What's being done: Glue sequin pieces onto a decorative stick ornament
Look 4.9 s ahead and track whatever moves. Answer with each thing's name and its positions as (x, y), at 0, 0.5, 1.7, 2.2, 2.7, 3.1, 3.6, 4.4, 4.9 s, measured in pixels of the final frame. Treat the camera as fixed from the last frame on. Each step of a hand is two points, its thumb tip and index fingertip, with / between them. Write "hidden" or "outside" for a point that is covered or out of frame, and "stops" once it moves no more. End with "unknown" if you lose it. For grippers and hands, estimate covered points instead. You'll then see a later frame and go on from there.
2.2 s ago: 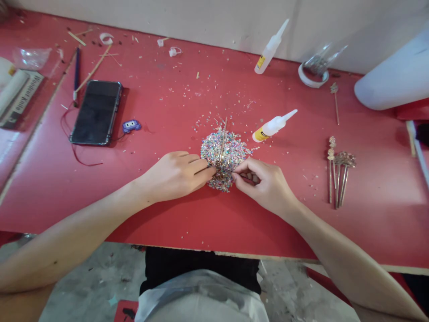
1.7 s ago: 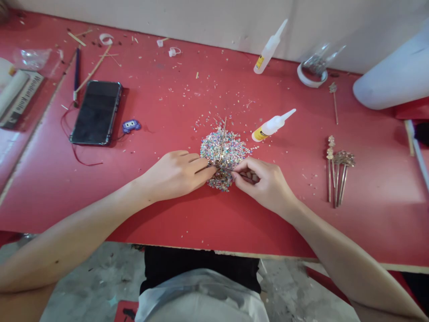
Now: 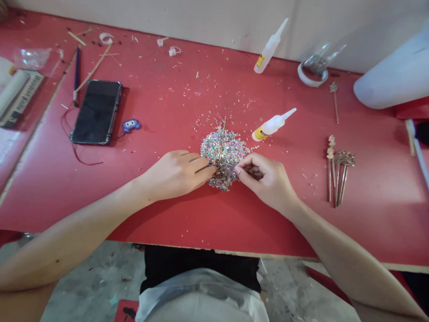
metal tweezers: (236, 167) (239, 166) (231, 179) (227, 190) (229, 175) (238, 153) (238, 155) (239, 155) (245, 154)
left hand: (209, 172)/(213, 169) (210, 171)/(209, 170) (207, 180)/(205, 188) (192, 143)/(185, 155) (206, 154)/(212, 149) (208, 159)/(213, 152) (203, 154)/(208, 149) (202, 160)/(209, 152) (196, 148)/(198, 149)
right hand: (237, 170)/(240, 173) (239, 168)/(242, 172) (237, 183)/(234, 182) (233, 191)/(229, 190) (233, 179)/(230, 177) (239, 155)/(237, 154) (240, 157)/(237, 156) (241, 158)/(238, 156) (246, 157)/(244, 155)

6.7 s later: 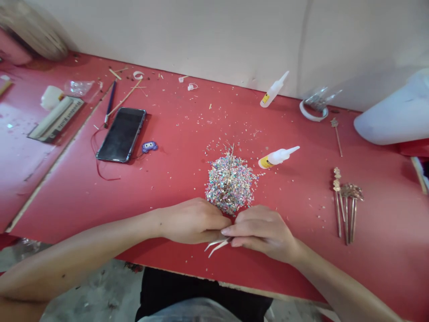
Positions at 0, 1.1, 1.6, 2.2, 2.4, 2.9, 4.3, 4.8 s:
metal tweezers: (223, 242) (229, 217) (284, 171) (260, 179) (254, 181) (252, 184) stops
left hand: (231, 238)/(218, 240) (224, 217)/(217, 227) (216, 189)/(207, 200) (202, 154)/(193, 163) (196, 150)/(195, 146) (207, 169)/(211, 170) (218, 197)/(228, 184) (218, 194)/(224, 183)
right hand: (233, 244)/(222, 235) (239, 223)/(230, 215) (286, 177)/(286, 172) (260, 183)/(259, 179) (253, 185)/(253, 183) (250, 188)/(251, 186) stops

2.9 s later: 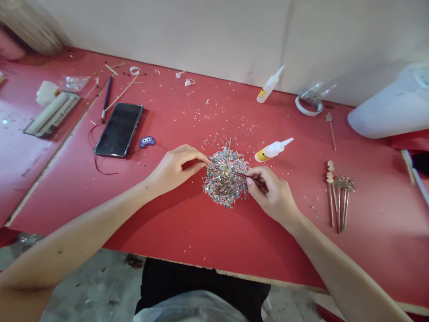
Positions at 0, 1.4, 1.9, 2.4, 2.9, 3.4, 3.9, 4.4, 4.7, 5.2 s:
metal tweezers: (248, 177) (248, 177) (246, 177) (245, 178) (246, 177) (238, 191) (237, 191) (240, 187) stops
left hand: (204, 162)/(209, 163) (216, 189)/(225, 177) (215, 187)/(221, 176) (214, 186)/(220, 176) (214, 185)/(220, 177) (222, 192)/(218, 185) (219, 188)/(217, 189) (217, 183)/(216, 185) stops
right hand: (247, 181)/(248, 179) (248, 181)/(248, 181) (247, 182)/(246, 181) (247, 183)/(246, 182) (249, 181)/(248, 181) (239, 191)/(243, 194) (241, 189)/(241, 193) (241, 189)/(239, 188) stops

